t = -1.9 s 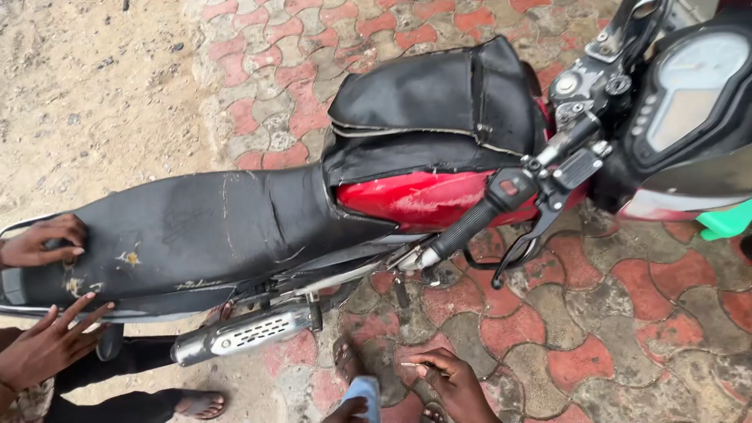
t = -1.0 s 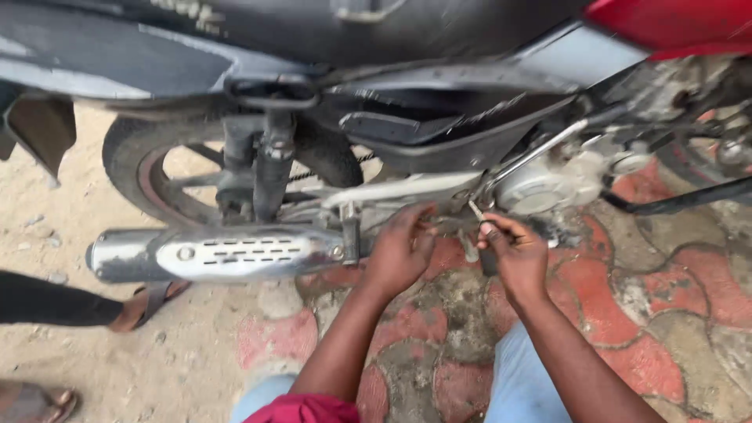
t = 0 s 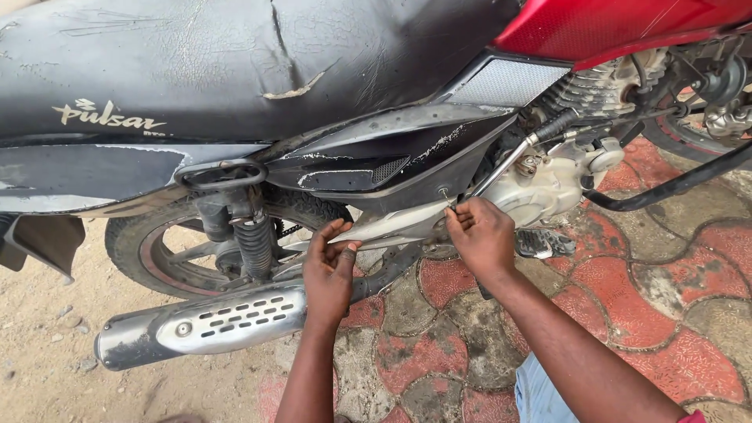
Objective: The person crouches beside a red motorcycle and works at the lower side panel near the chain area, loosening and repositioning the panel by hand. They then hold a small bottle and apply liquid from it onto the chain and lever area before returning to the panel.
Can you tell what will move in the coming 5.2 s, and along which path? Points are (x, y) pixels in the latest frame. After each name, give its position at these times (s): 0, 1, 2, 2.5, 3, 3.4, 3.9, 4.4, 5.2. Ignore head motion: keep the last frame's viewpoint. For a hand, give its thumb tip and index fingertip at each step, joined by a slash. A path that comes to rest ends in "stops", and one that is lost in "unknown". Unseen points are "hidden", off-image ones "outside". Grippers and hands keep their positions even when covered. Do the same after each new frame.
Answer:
small metal key: (450, 202) (432, 199) (428, 198) (428, 199) (427, 197) (429, 192) (431, 192) (427, 189) (429, 185)
left hand: (354, 245)/(340, 221) (358, 242)/(350, 218) (348, 205)/(334, 193) (355, 206)/(346, 200) (355, 206)/(343, 199) (356, 207)/(343, 196) stops
right hand: (448, 212)/(458, 216) (433, 207)/(439, 210) (427, 205)/(432, 214) (425, 203)/(429, 209) (425, 200)/(426, 208) (424, 198)/(436, 212) (426, 194)/(438, 214) (425, 194)/(431, 212) (429, 187)/(425, 211)

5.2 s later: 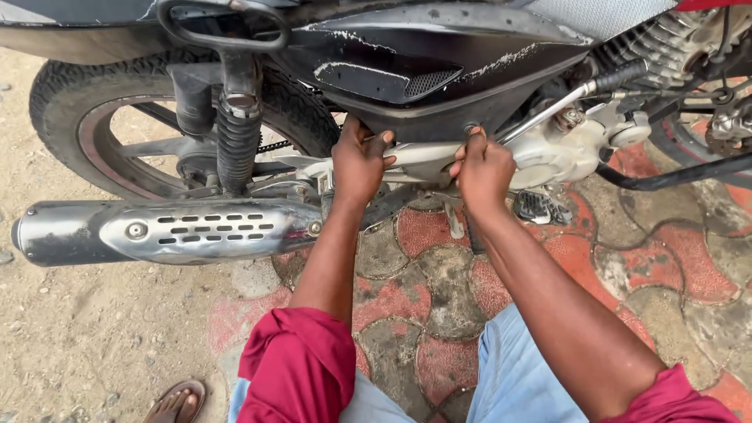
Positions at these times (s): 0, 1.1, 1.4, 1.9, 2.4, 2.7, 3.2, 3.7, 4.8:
left hand: (388, 137)/(373, 115) (381, 130)/(365, 114) (381, 129)/(365, 113) (382, 133)/(364, 114) (387, 134)/(368, 113) (386, 134)/(377, 121) (392, 134)/(387, 129) stops
right hand: (474, 133)/(458, 160) (464, 129)/(454, 160) (461, 133)/(469, 159) (465, 128)/(454, 157) (468, 135)/(462, 163) (471, 143)/(463, 170) (472, 143)/(462, 164) (478, 145)/(475, 165) (474, 153)/(475, 166)

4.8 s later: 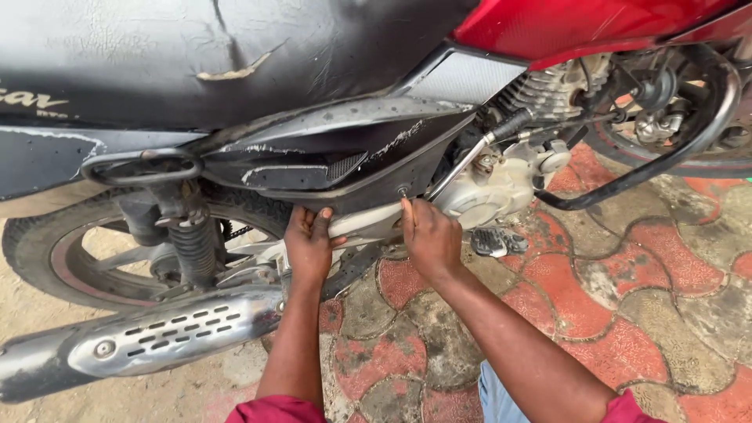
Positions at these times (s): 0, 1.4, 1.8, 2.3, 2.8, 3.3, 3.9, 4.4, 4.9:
black and silver side panel: (362, 150) (362, 150) (362, 150) (371, 146) (370, 143) (371, 146) (366, 150) (377, 149) (380, 142)
right hand: (405, 203)/(411, 214) (408, 199)/(404, 216) (408, 200)/(401, 215) (560, 30)/(523, 50) (558, 33)/(515, 27) (556, 40)/(503, 20) (512, 60)/(494, 51) (538, 56)/(527, 32) (570, 35)/(555, 21)

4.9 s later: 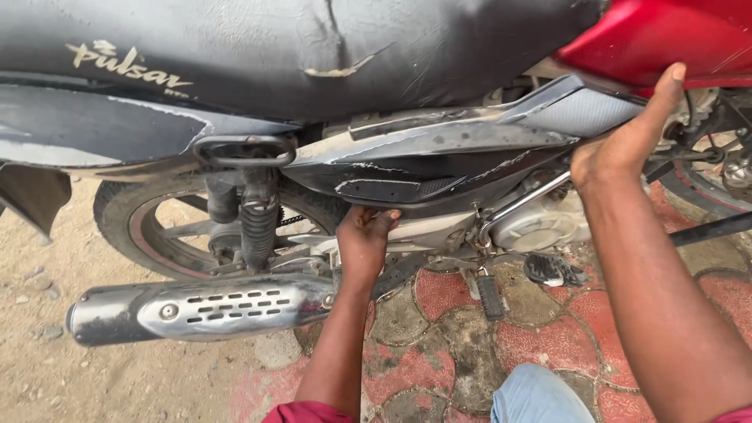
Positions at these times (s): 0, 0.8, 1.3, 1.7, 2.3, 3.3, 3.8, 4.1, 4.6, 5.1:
chrome kick-start lever with rubber grip: (550, 186) (557, 202) (558, 200) (558, 200) (560, 201) (555, 201) (557, 207) (558, 211) (559, 225) (555, 230)
left hand: (393, 212)/(386, 200) (386, 215)/(376, 199) (392, 215)/(380, 198) (391, 216)/(382, 202) (396, 224)/(396, 225) (397, 216)/(393, 205) (393, 217)/(393, 211) (391, 214)/(383, 205) (388, 208)/(378, 198) (384, 208)/(374, 198)
right hand: (689, 80)/(665, 60) (668, 91)/(637, 64) (478, 230)/(485, 226) (474, 213)/(458, 236) (474, 216)/(460, 223) (478, 206)/(461, 217) (466, 214)/(466, 229) (471, 209)/(462, 224) (467, 209)/(459, 222) (460, 216)/(463, 231)

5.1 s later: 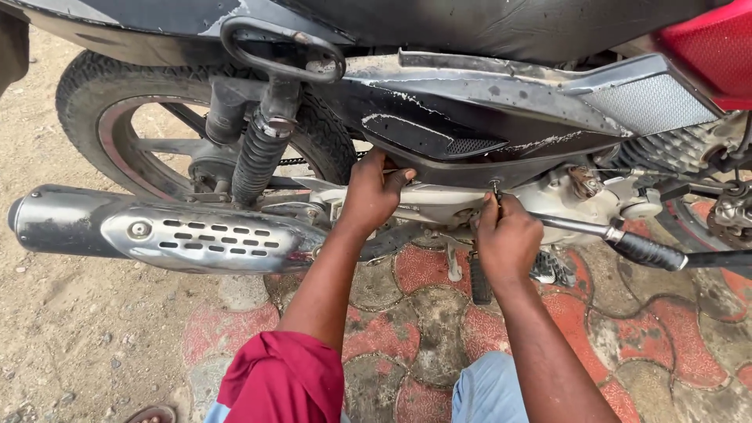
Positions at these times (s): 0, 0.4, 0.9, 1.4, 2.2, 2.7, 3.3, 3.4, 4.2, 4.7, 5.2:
chrome kick-start lever with rubber grip: (584, 228) (571, 239) (560, 246) (529, 261) (601, 168) stops
right hand: (489, 195)/(485, 212) (496, 190)/(481, 196) (498, 190)/(464, 195) (505, 193)/(463, 198) (522, 189)/(492, 212) (495, 187)/(495, 205) (502, 208)/(502, 206) (504, 206)/(505, 206) (487, 196)/(493, 205) (495, 196)/(496, 209) (496, 191)/(486, 205)

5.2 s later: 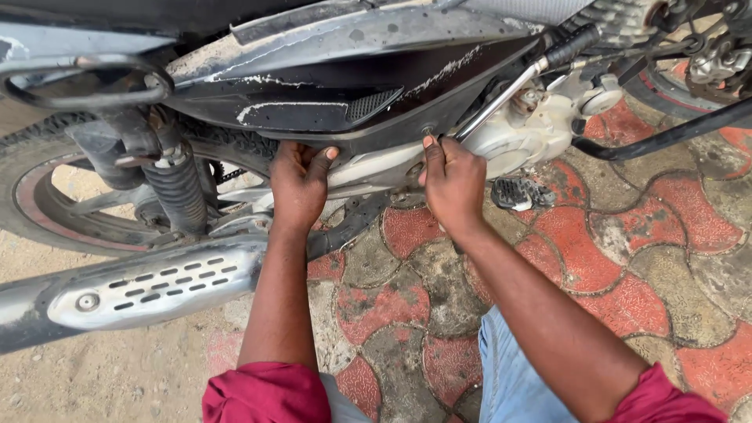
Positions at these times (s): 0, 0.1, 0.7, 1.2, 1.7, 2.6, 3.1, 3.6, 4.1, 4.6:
black and silver side panel: (385, 78) (388, 84) (383, 82) (381, 80) (383, 88) (361, 105) (379, 101) (372, 91) (370, 101) (358, 98)
small metal key: (431, 137) (432, 137) (427, 139) (422, 136) hidden hidden hidden (390, 249) (458, 308) (477, 294)
left hand: (333, 151)/(320, 135) (333, 152)/(320, 138) (331, 153)/(317, 135) (328, 149)/(315, 131) (330, 156)/(316, 138) (322, 162)/(313, 148) (336, 164)/(319, 142) (336, 163)/(313, 147) (362, 165)/(320, 154) (349, 162)/(316, 156)
right hand: (431, 141)/(427, 158) (430, 138)/(432, 153) (422, 141)/(430, 162) (423, 142)/(424, 159) (422, 145)/(419, 166) (425, 149)/(413, 173) (434, 152)/(413, 170) (401, 251)/(398, 280) (459, 315)/(451, 319) (478, 296)/(471, 298)

